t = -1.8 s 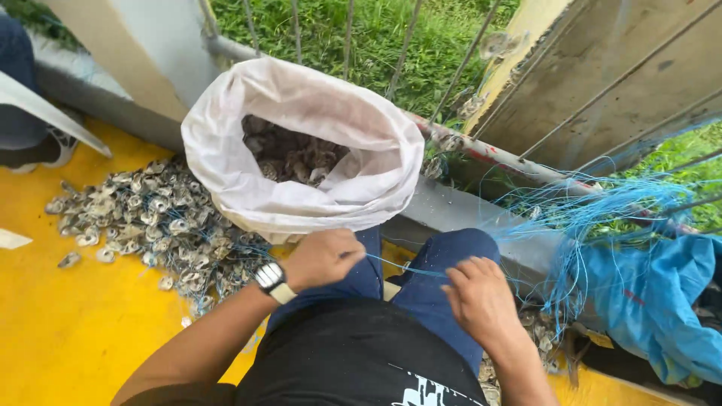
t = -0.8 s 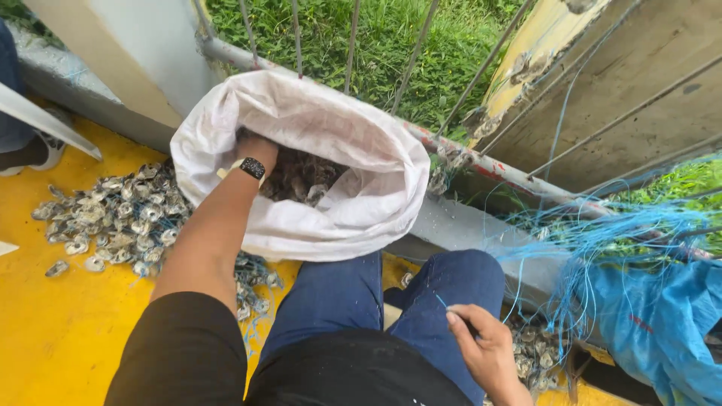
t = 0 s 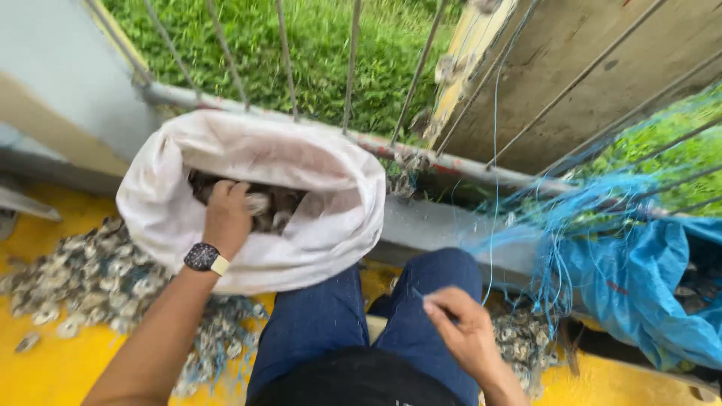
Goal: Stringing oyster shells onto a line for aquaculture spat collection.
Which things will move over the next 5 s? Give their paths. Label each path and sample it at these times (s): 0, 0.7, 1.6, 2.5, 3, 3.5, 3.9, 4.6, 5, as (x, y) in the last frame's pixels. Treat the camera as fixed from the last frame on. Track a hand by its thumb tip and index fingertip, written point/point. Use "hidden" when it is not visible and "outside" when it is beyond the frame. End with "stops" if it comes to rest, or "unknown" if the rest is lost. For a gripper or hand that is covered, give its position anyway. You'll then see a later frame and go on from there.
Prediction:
blue nylon line: (495, 186) (487, 254) (463, 246) (493, 242) (499, 223) (612, 114) outside outside (467, 172)
gray-brown oyster shell: (256, 204) (391, 293) (413, 302) (471, 105) outside outside outside outside outside
left hand: (243, 202)/(249, 187) (385, 304)/(397, 293) (427, 329)/(424, 315) (473, 134)/(494, 126) outside outside outside outside outside
right hand: (428, 311)/(427, 306) (420, 333)/(419, 326) (426, 320)/(421, 310) unknown

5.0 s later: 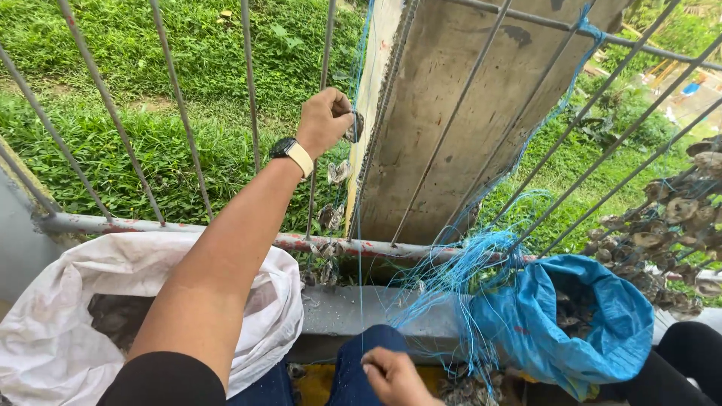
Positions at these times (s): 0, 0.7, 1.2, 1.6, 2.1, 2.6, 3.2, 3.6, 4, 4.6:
blue nylon line: (360, 248) (385, 250) (402, 266) (379, 295) (406, 246) (409, 240) (402, 270) (392, 271) (397, 292) (384, 300)
white oval oyster shell: hidden hidden hidden hidden hidden hidden hidden hidden (243, 372) (319, 395)
left hand: (352, 117)/(346, 109) (345, 148)/(344, 128) (269, 357)/(261, 333) (260, 361)/(255, 344) (146, 317)/(146, 316) (140, 321)/(137, 312) (137, 315)/(137, 309) (131, 323)/(131, 318) (233, 364)/(240, 345) (319, 396)/(331, 376)
right hand: (367, 361)/(366, 353) outside/(399, 403) outside outside outside (390, 405)/(394, 400) outside outside outside/(368, 402) outside

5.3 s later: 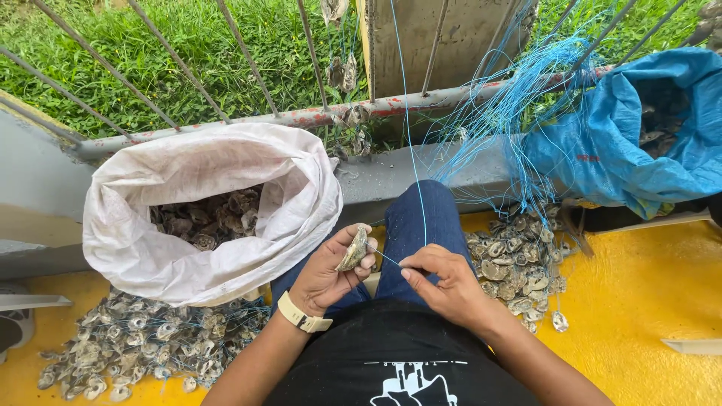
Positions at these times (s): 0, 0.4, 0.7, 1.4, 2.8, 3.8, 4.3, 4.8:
blue nylon line: (411, 147) (411, 143) (394, 157) (410, 208) (351, 3) (357, 117) (371, 142) (372, 147)
white oval oyster shell: (353, 250) (382, 270) (387, 275) (363, 158) (356, 34) (350, 40) (358, 35) (358, 32)
left hand: (354, 251)/(368, 230) (378, 256)/(382, 243) (387, 259)/(385, 245) (357, 159)/(372, 148) (344, 14)/outside (339, 22)/(330, 3) (345, 20)/(348, 11) (351, 4)/(355, 12)
right hand: (404, 273)/(403, 268) (400, 264)/(396, 256) (388, 259)/(390, 242) (468, 276)/(463, 278) (373, 25)/(370, 14) (379, 192)/(379, 186) (393, 234)/(396, 234) (393, 226)/(398, 228)

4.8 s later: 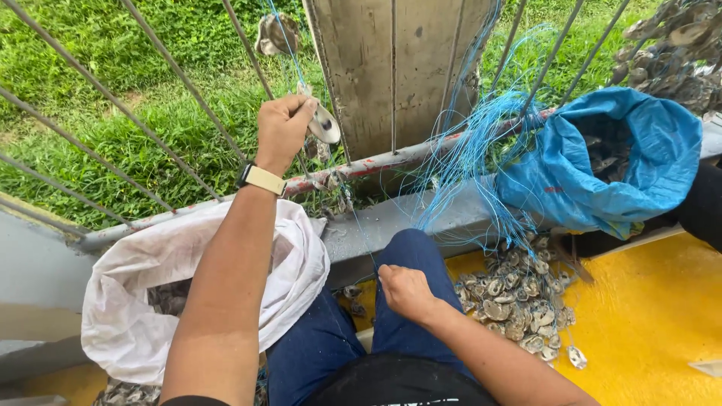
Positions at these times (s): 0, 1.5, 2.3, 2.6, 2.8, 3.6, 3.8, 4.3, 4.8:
blue nylon line: (353, 209) (351, 254) (338, 201) (334, 194) (333, 196) (330, 232) (336, 232) (345, 229) (329, 245)
white oval oyster shell: (323, 122) (282, 127) stops
small round oyster shell: hidden hidden hidden hidden hidden (290, 287) (320, 281) (346, 289) (358, 290)
left hand: (315, 102)/(320, 107) (347, 183)/(353, 188) (184, 300)/(187, 299) (194, 294)/(194, 282) (202, 289)/(200, 280) (273, 293)/(276, 289) (302, 292)/(304, 288) (326, 304)/(321, 294) (337, 296)/(319, 257)
right hand: (383, 279)/(387, 280) (392, 313)/(379, 305) (373, 290)/(370, 284) (370, 285)/(367, 277) (369, 284)/(369, 276) (345, 314)/(341, 306) (355, 314)/(353, 306) (366, 302)/(362, 296) (370, 294)/(362, 291)

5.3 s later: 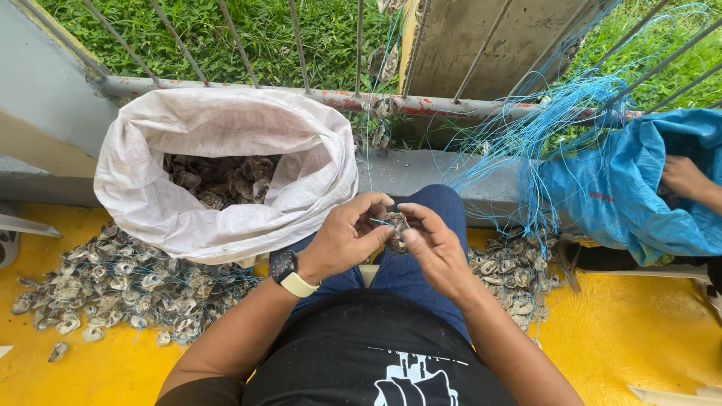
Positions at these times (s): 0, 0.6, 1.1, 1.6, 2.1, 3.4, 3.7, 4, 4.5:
blue nylon line: (369, 169) (374, 167) (370, 215) (380, 201) (387, 201) (385, 129) (384, 188) (382, 187) (378, 195)
small round oyster shell: (396, 230) (384, 225) (363, 188) (377, 135) (379, 118) (364, 117) (379, 119) (379, 124) (370, 123)
left hand: (390, 234)/(391, 208) (378, 227)/(387, 206) (356, 201)/(368, 187) (363, 138)/(378, 123) (367, 127)/(383, 115) (370, 125)/(376, 109) (379, 124)/(386, 98) (384, 125)/(385, 113) (373, 109)/(371, 103)
right hand: (410, 229)/(402, 208) (414, 238)/(407, 231) (391, 263)/(389, 262) (395, 285)/(395, 288) (404, 289)/(402, 291) (397, 167)/(400, 162) (389, 249)/(390, 249) (386, 243)/(388, 245) (384, 246)/(386, 246)

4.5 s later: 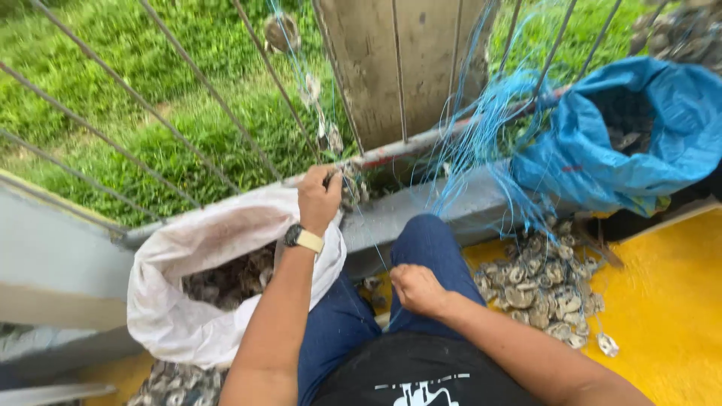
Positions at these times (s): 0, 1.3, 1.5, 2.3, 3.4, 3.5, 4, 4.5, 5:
blue nylon line: (372, 237) (363, 186) (356, 191) (372, 175) (360, 207) (361, 207) (359, 209) (360, 214) (350, 204)
small round oyster shell: (342, 180) (337, 145) stops
rough tan oyster shell: hidden hidden hidden hidden (334, 248) (334, 247) (339, 249) (380, 278) (369, 256)
left hand: (336, 170)/(333, 165) (243, 277)/(238, 271) (217, 277)/(211, 272) (259, 277)/(257, 270) (333, 262)/(321, 248) (333, 262)/(321, 248) (338, 266)/(327, 253) (366, 292)/(369, 281) (368, 254)/(364, 240)
right hand: (395, 280)/(397, 280) (393, 237)/(390, 231) (386, 243)/(384, 235) (400, 231)/(398, 226) (375, 273)/(373, 269) (376, 271)/(374, 267) (377, 269)/(375, 264) (379, 264)/(376, 257) (383, 265)/(380, 261)

